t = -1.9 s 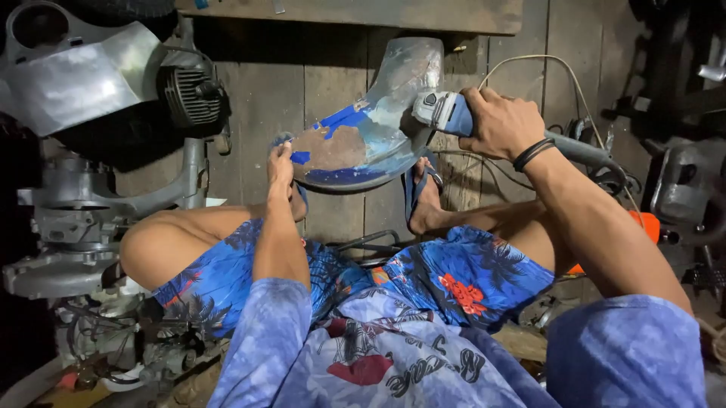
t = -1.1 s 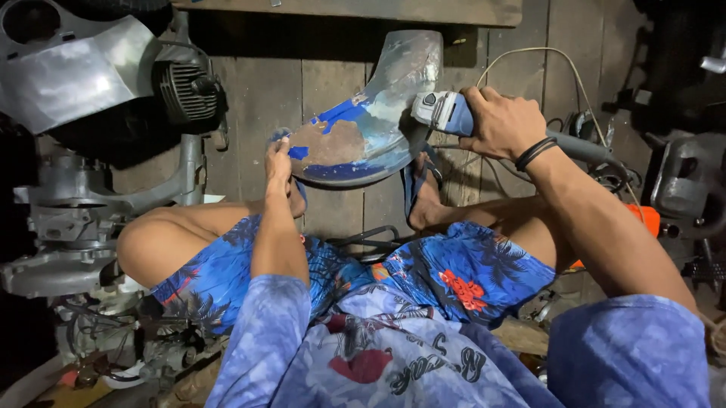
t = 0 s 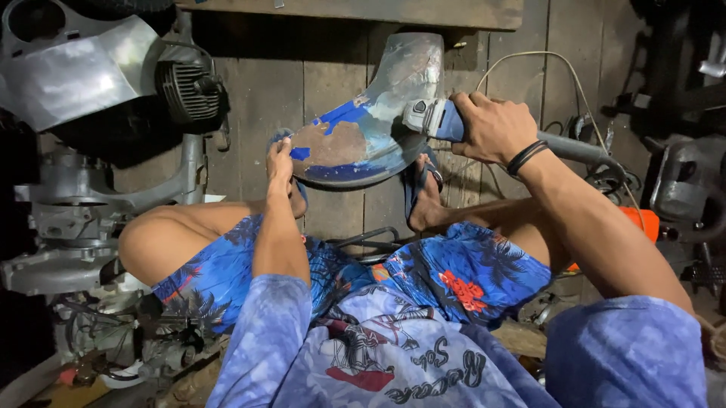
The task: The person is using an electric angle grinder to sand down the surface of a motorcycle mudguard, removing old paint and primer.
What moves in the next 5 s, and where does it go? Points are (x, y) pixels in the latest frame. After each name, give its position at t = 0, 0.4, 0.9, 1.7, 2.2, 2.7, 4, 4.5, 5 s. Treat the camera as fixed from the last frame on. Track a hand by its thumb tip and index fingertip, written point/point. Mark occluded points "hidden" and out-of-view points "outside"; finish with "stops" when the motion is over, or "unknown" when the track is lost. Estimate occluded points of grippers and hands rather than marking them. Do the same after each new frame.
blue and grey angle grinder: (476, 127) (474, 128) (472, 128) (468, 125) (481, 101) (477, 100) (466, 104) stops
right hand: (449, 149)/(464, 105) (447, 150)/(459, 108) (445, 149)/(457, 105) (438, 148)/(453, 105) (452, 121)/(471, 70) (446, 120)/(465, 73) (435, 125)/(448, 69) (440, 122)/(453, 66) (437, 125)/(451, 73)

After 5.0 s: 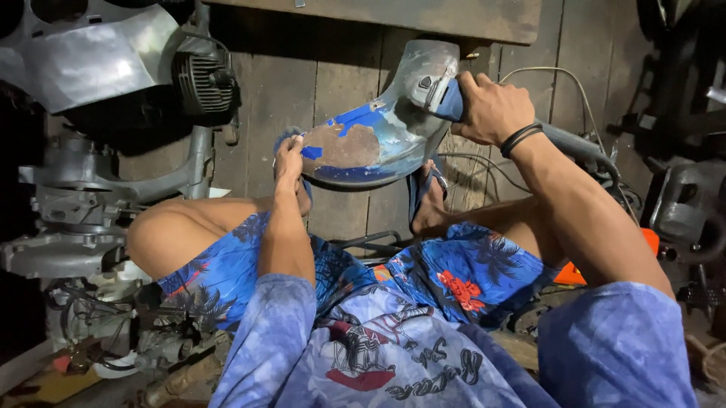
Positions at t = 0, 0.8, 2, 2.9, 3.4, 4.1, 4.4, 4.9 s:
blue and grey angle grinder: (479, 111) (483, 113) (467, 120) (459, 124) (452, 129) (445, 131) (444, 129) (438, 132)
right hand: (449, 130)/(465, 79) (453, 131)/(469, 77) (431, 140)/(448, 95) (429, 144)/(438, 99) (427, 150)/(428, 109) (421, 153)/(420, 112) (421, 150)/(423, 109) (415, 155)/(413, 113)

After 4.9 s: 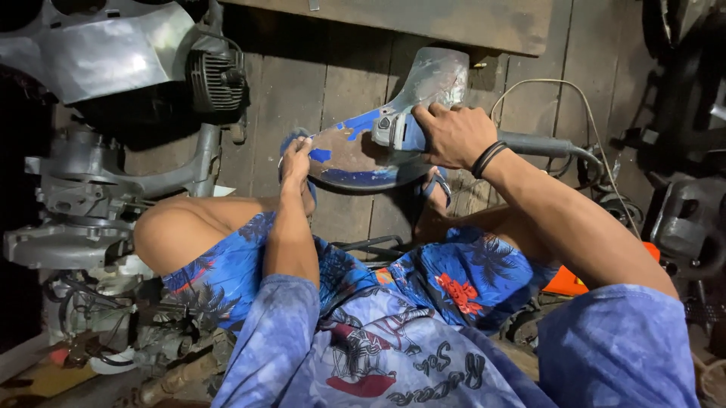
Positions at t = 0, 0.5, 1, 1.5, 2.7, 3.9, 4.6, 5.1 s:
blue and grey angle grinder: (448, 136) (449, 137) (477, 129) (465, 133) (460, 134) (484, 122) (483, 135) (473, 139)
right hand: (424, 158)/(424, 117) (426, 158)/(426, 119) (444, 148)/(458, 105) (432, 152)/(447, 110) (429, 153)/(442, 112) (452, 134)/(471, 93) (451, 151)/(466, 108) (440, 158)/(457, 115)

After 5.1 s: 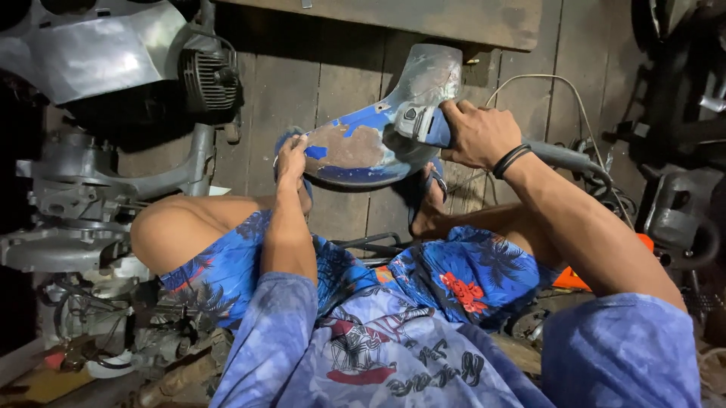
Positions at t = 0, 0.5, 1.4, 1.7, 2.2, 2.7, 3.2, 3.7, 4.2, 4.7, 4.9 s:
blue and grey angle grinder: (467, 134) (471, 131) (469, 131) (483, 126) stops
right hand: (434, 153)/(450, 110) (437, 150)/(455, 108) (434, 152)/(451, 107) (451, 143)/(467, 103) (451, 144)/(468, 102) (452, 146)/(472, 107) (453, 150)/(470, 108) (452, 153)/(466, 112) (455, 152)/(466, 110) stops

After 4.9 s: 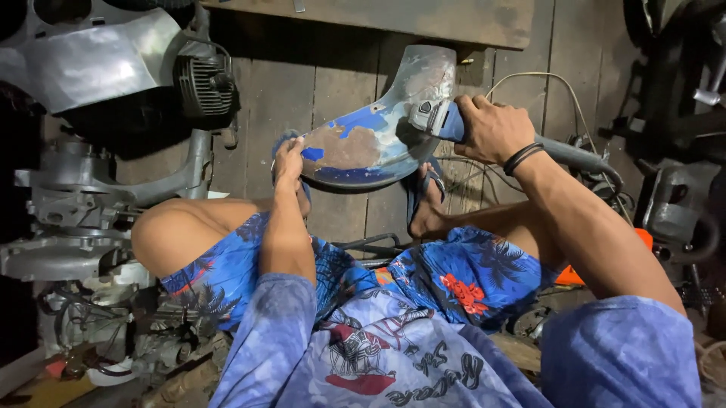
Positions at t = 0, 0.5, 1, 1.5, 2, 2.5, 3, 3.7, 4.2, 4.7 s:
blue and grey angle grinder: (481, 130) (483, 131) (483, 130) (482, 130) (487, 133) (494, 139) (485, 141) (477, 146) (468, 146) (459, 148)
right hand: (449, 149)/(465, 107) (452, 149)/(469, 108) (451, 147)/(468, 107) (452, 148)/(466, 108) (455, 151)/(474, 112) (465, 157)/(481, 117) (454, 158)/(471, 119) (450, 164)/(456, 122) (446, 167)/(446, 124) (436, 169)/(435, 127)

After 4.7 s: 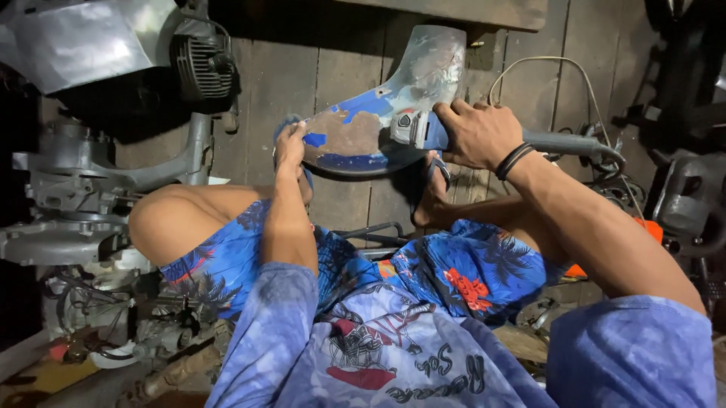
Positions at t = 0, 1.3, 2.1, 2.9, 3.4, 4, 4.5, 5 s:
blue and grey angle grinder: (466, 135) (453, 134) (441, 133) (457, 134) (440, 121) (446, 124) (459, 123) (429, 114)
right hand: (442, 156)/(442, 111) (427, 159)/(419, 111) (422, 159)/(409, 112) (433, 156)/(430, 111) (421, 144)/(422, 104) (423, 148)/(425, 104) (429, 143)/(439, 101) (409, 139)/(408, 96)

